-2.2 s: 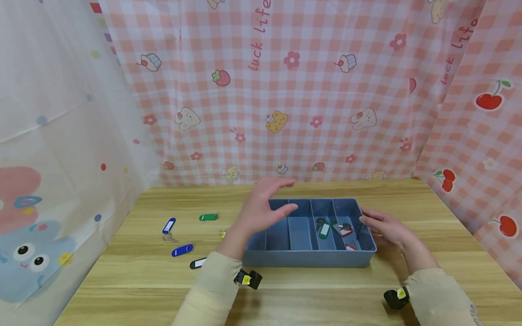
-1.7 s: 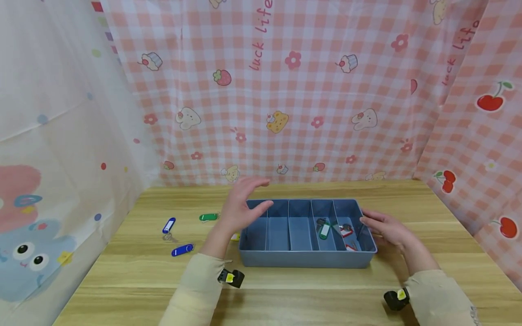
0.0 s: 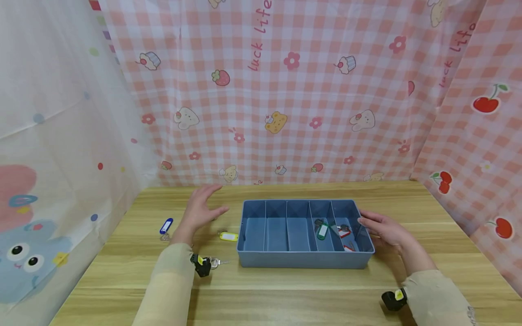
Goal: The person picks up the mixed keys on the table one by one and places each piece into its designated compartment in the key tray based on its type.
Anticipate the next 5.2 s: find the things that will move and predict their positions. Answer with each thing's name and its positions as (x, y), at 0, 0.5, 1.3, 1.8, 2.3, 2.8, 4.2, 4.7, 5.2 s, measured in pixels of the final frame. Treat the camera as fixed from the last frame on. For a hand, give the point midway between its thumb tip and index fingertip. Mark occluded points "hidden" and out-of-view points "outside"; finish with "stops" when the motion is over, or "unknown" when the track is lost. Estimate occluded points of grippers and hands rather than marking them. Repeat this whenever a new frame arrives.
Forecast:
left hand: (226, 195) (221, 199) (219, 206) (218, 209) (217, 211) (217, 213) (223, 205) (223, 203) (225, 199)

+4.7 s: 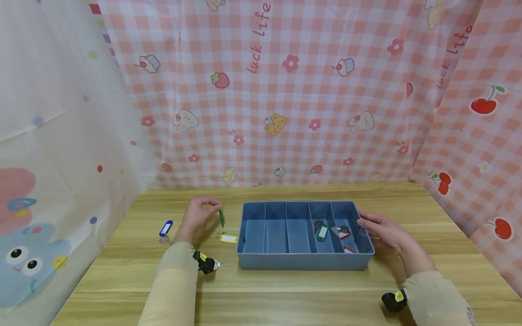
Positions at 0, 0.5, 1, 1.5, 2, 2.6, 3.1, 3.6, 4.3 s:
key with green tag: (222, 217) (224, 215) (229, 208) (235, 201) (242, 197) (256, 194) (270, 198) (284, 203) (303, 214)
left hand: (222, 204) (224, 201) (229, 195) (234, 190) (241, 184) (255, 181) (269, 186) (282, 191) (302, 200)

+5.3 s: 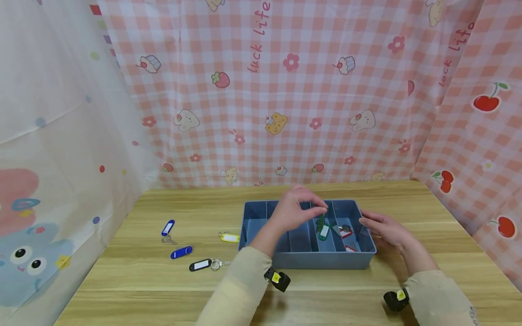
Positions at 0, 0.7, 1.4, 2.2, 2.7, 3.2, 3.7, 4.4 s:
key with green tag: (321, 222) (324, 226) (325, 227) (323, 238) stops
left hand: (322, 207) (326, 209) (327, 212) (331, 215) (331, 212) (322, 212) (310, 213) (288, 211)

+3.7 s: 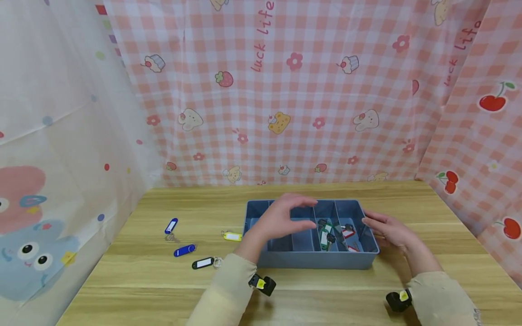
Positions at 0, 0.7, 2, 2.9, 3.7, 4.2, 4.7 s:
left hand: (313, 213) (291, 211) (247, 207) (214, 214) (190, 212) (180, 213) (175, 216)

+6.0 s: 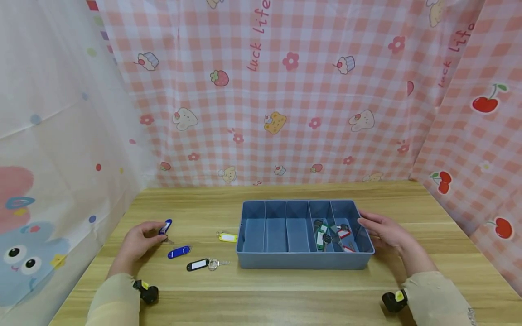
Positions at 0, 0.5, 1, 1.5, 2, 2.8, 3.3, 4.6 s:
key with blue tag: (166, 230) (167, 230) (166, 231) (167, 232) (167, 233) (168, 233) (171, 232) (190, 227)
left hand: (169, 227) (169, 229) (169, 230) (168, 232) (168, 231) (169, 226) (172, 221) (190, 212)

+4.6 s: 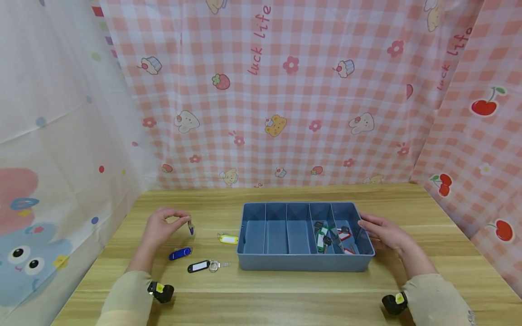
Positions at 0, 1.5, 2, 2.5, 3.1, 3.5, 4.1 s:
key with blue tag: (191, 228) (224, 216) (240, 211) (253, 210) (277, 211) (290, 213) (299, 213)
left hand: (191, 214) (223, 203) (239, 198) (254, 196) (278, 197) (290, 199) (299, 197)

